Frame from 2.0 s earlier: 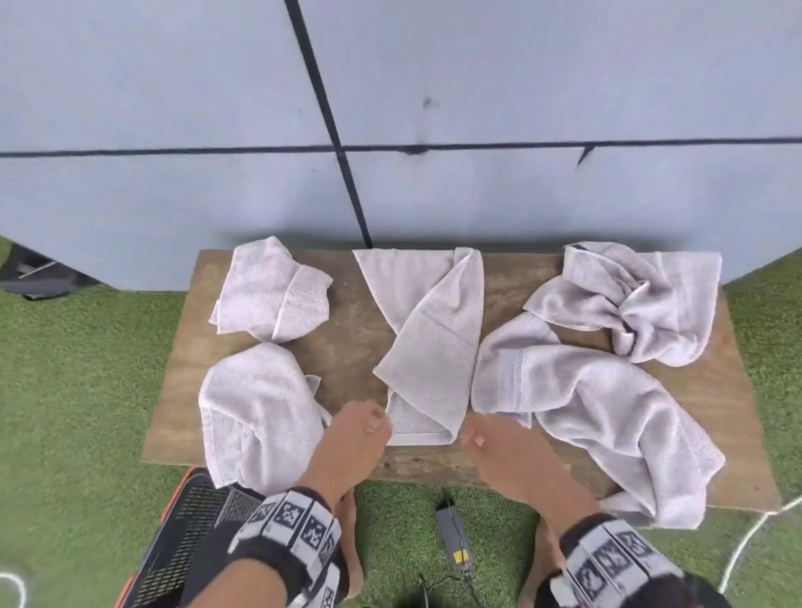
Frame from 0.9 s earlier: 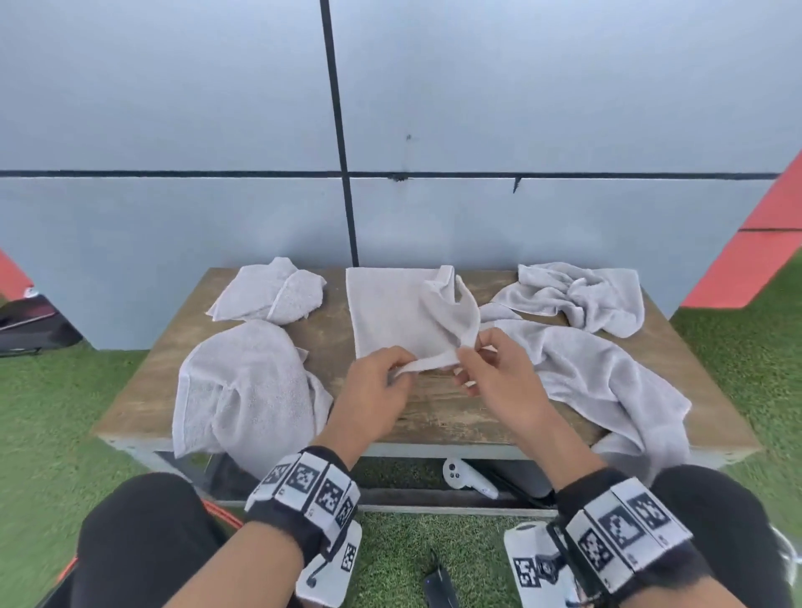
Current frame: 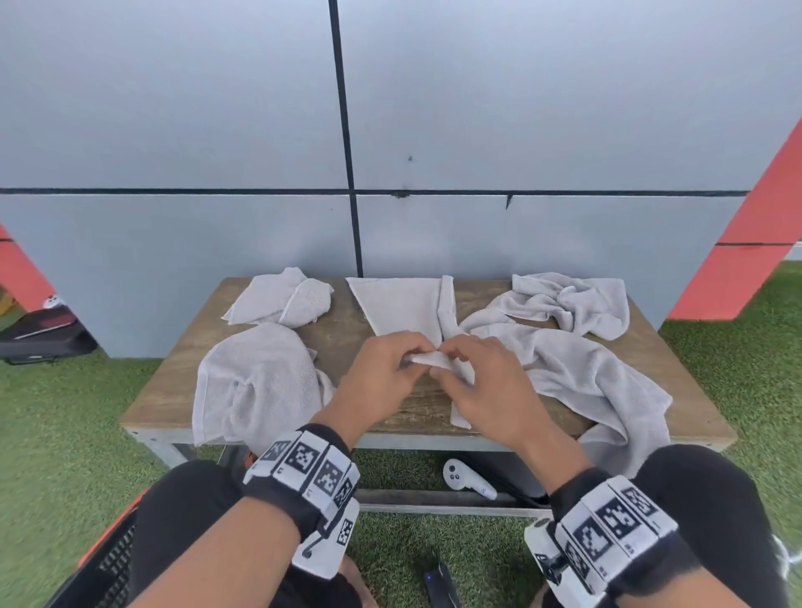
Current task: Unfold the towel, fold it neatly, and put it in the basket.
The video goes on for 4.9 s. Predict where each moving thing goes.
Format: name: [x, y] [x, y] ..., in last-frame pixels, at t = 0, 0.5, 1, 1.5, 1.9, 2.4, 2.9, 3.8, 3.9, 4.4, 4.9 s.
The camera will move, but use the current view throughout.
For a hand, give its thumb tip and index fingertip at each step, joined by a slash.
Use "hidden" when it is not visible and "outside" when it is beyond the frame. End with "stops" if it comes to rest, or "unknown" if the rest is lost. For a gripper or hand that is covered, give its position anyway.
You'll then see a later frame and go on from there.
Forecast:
light grey towel with checkered stripe: [416, 326] [431, 345] [435, 346] [434, 342] [445, 339] [457, 358] [460, 372] [446, 372] [446, 377] [456, 375] [458, 367]
left hand: [429, 363]/[437, 362] [433, 330]/[428, 343] [436, 339]/[423, 348] [420, 334]/[401, 342] [426, 333]/[405, 341] [441, 343]/[421, 348] [439, 344]/[417, 348] [425, 325]/[403, 337] [430, 332]/[412, 338] [445, 330]/[438, 335] [424, 312]/[406, 328]
right hand: [436, 369]/[435, 360] [440, 347]/[442, 331] [451, 331]/[451, 324] [456, 321]/[457, 322] [467, 316]/[468, 322] [475, 314]/[476, 325] [456, 329]/[463, 342] [435, 335]/[441, 322] [434, 332]/[434, 333] [445, 318]/[440, 318] [474, 312]/[477, 322]

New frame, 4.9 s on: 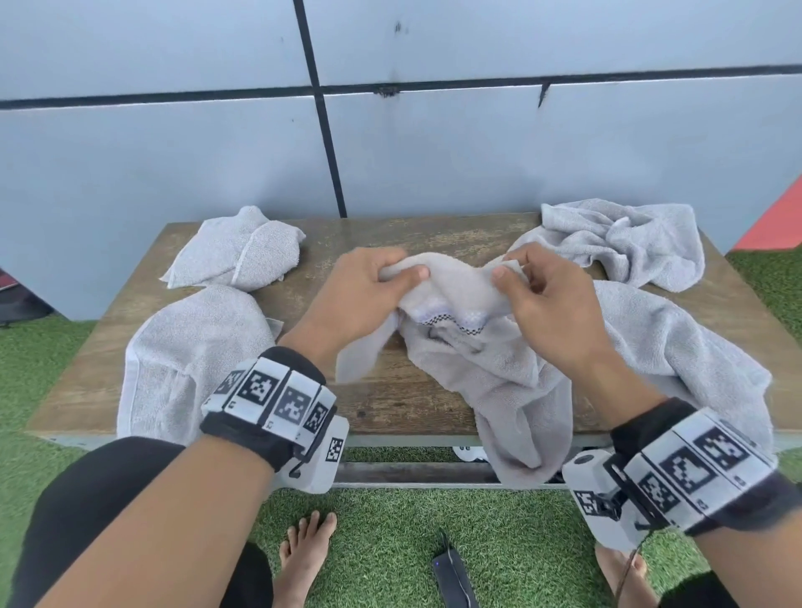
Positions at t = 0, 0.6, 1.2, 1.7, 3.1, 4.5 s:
light grey towel with checkered stripe: [474, 345] [497, 376] [446, 396] [421, 346] [395, 185] [404, 265]
left hand: [424, 270]/[398, 294] [449, 344]/[427, 360] [394, 358]/[360, 373] [391, 282]/[345, 281] [275, 170]/[290, 172] [286, 256]/[285, 275]
right hand: [500, 268]/[504, 283] [520, 359]/[531, 371] [458, 371]/[462, 371] [422, 287]/[432, 297] [495, 177]/[503, 189] [544, 255]/[533, 257]

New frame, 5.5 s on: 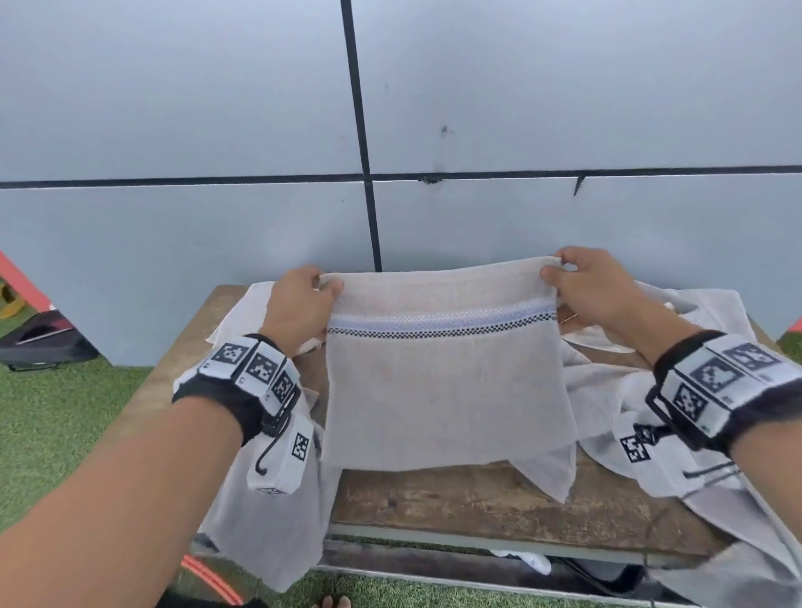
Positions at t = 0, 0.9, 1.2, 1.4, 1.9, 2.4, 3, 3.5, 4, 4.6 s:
light grey towel with checkered stripe: [445, 370] [434, 370] [438, 353] [443, 375] [454, 417] [466, 397] [475, 400] stops
left hand: [338, 279]/[328, 293] [377, 298]/[374, 296] [362, 321]/[360, 310] [362, 375]/[358, 358] [486, 393]/[473, 382] [482, 348]/[467, 354] [481, 344]/[475, 350] [481, 338]/[474, 343] [484, 341]/[476, 347] [488, 351]/[483, 357]
right hand: [547, 272]/[541, 284] [479, 284]/[480, 285] [499, 280]/[503, 280] [494, 329]/[495, 325] [476, 386]/[470, 373] [484, 328]/[476, 339] [519, 329]/[509, 335] [500, 349]/[490, 352] [499, 345]/[488, 353] [500, 340]/[493, 351]

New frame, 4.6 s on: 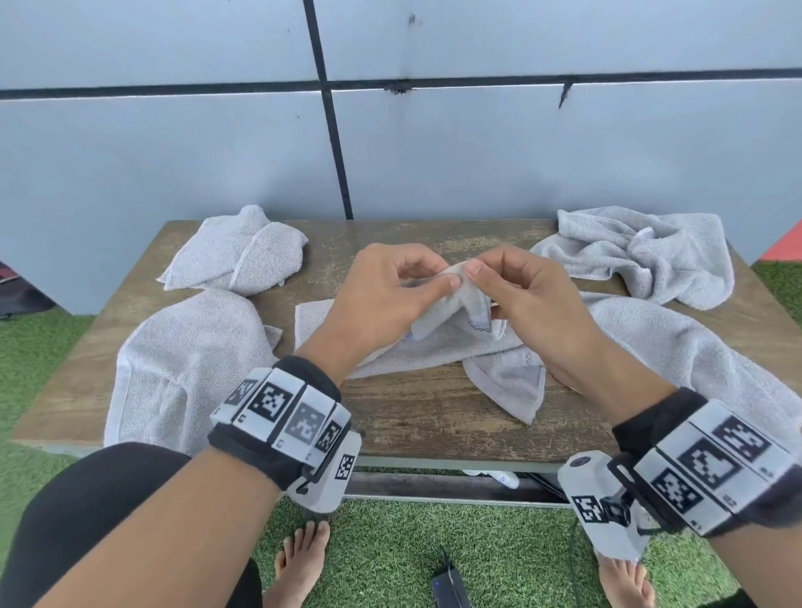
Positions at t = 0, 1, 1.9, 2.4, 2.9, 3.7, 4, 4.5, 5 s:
light grey towel with checkered stripe: [441, 333] [442, 332] [450, 290] [393, 271] [356, 144] [395, 334] [394, 320] [398, 327] [381, 224]
left hand: [457, 277]/[452, 284] [460, 302]/[447, 310] [268, 250]/[264, 265] [116, 98]/[123, 74] [137, 42]/[147, 48] [270, 309]/[268, 316] [284, 280]/[284, 282] [296, 296]/[295, 297] [260, 210]/[256, 212]
right hand: [469, 264]/[462, 277] [470, 269]/[475, 276] [638, 79]/[645, 97] [655, 37]/[674, 51] outside/[574, 0] [506, 270]/[519, 281] [482, 258]/[489, 265] [471, 274]/[474, 277] [511, 182]/[513, 179]

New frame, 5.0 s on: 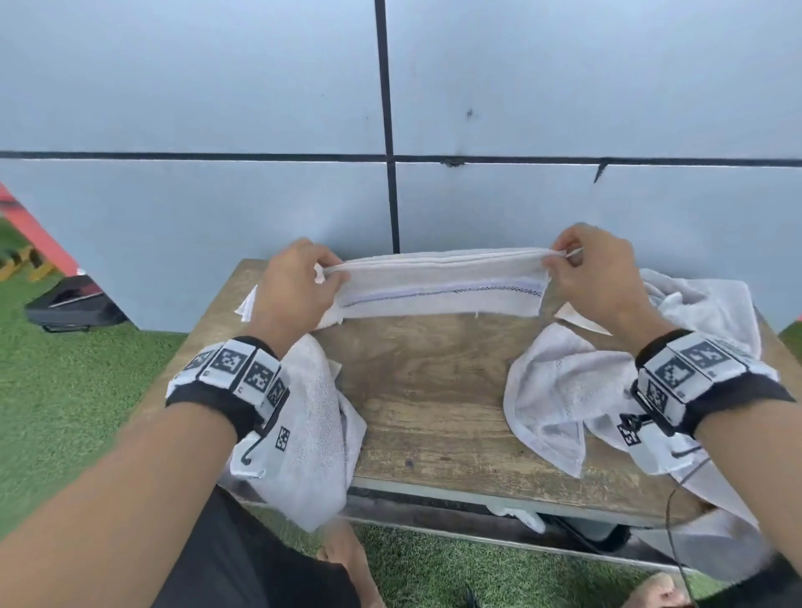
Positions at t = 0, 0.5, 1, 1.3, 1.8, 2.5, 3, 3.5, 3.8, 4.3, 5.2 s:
light grey towel with checkered stripe: [439, 285] [448, 369] [449, 371] [452, 374] [451, 373] [448, 369] [446, 370] [450, 369] [443, 361] [444, 371] [457, 386]
left hand: [342, 269]/[338, 270] [357, 392]/[341, 393] [354, 386]/[340, 395] [345, 381]/[333, 399] [357, 395]/[345, 383] [442, 361]/[436, 330] [405, 361]/[395, 331] [398, 361]/[382, 333] [404, 361]/[381, 335] [408, 391]/[387, 399] [422, 445]/[433, 412]
right hand: [552, 255]/[554, 253] [555, 376]/[561, 385] [556, 383]/[571, 400] [574, 378]/[591, 390] [567, 380]/[573, 381] [454, 362]/[457, 329] [486, 358]/[493, 327] [498, 359]/[537, 337] [510, 328]/[512, 311] [476, 389]/[462, 365] [489, 424]/[482, 423]

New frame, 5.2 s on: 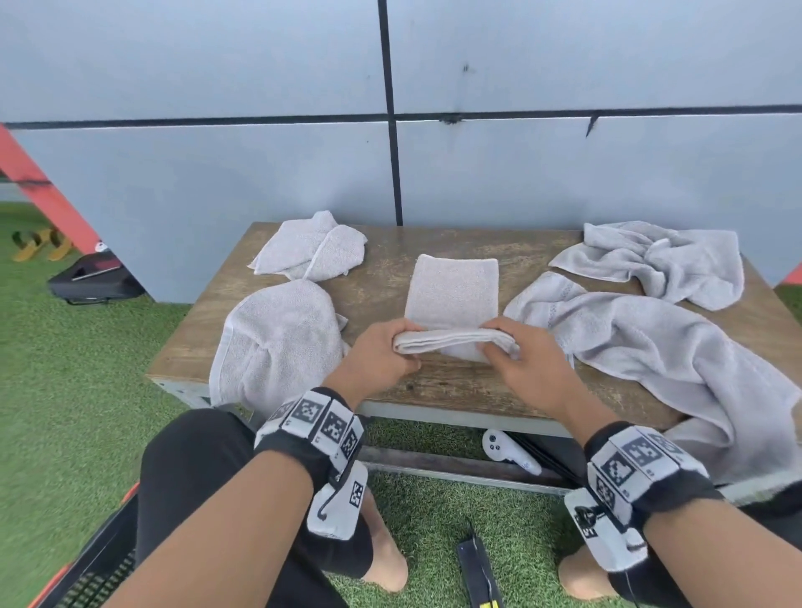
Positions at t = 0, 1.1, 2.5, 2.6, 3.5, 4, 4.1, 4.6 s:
light grey towel with checkered stripe: [452, 311] [440, 338] [425, 334] [426, 335] [434, 351] [391, 319] [364, 322] [211, 383]
left hand: [421, 365]/[431, 337] [408, 304]/[399, 328] [424, 329]/[409, 302] [422, 330]/[410, 301] [421, 345]/[406, 333] [379, 312]/[352, 285] [349, 313]/[322, 286] [177, 369]/[148, 354]
right hand: [482, 342]/[475, 341] [464, 316]/[479, 333] [434, 333]/[428, 312] [436, 338]/[434, 309] [458, 358]/[469, 322] [421, 325]/[409, 318] [397, 320]/[387, 307] [246, 358]/[245, 359]

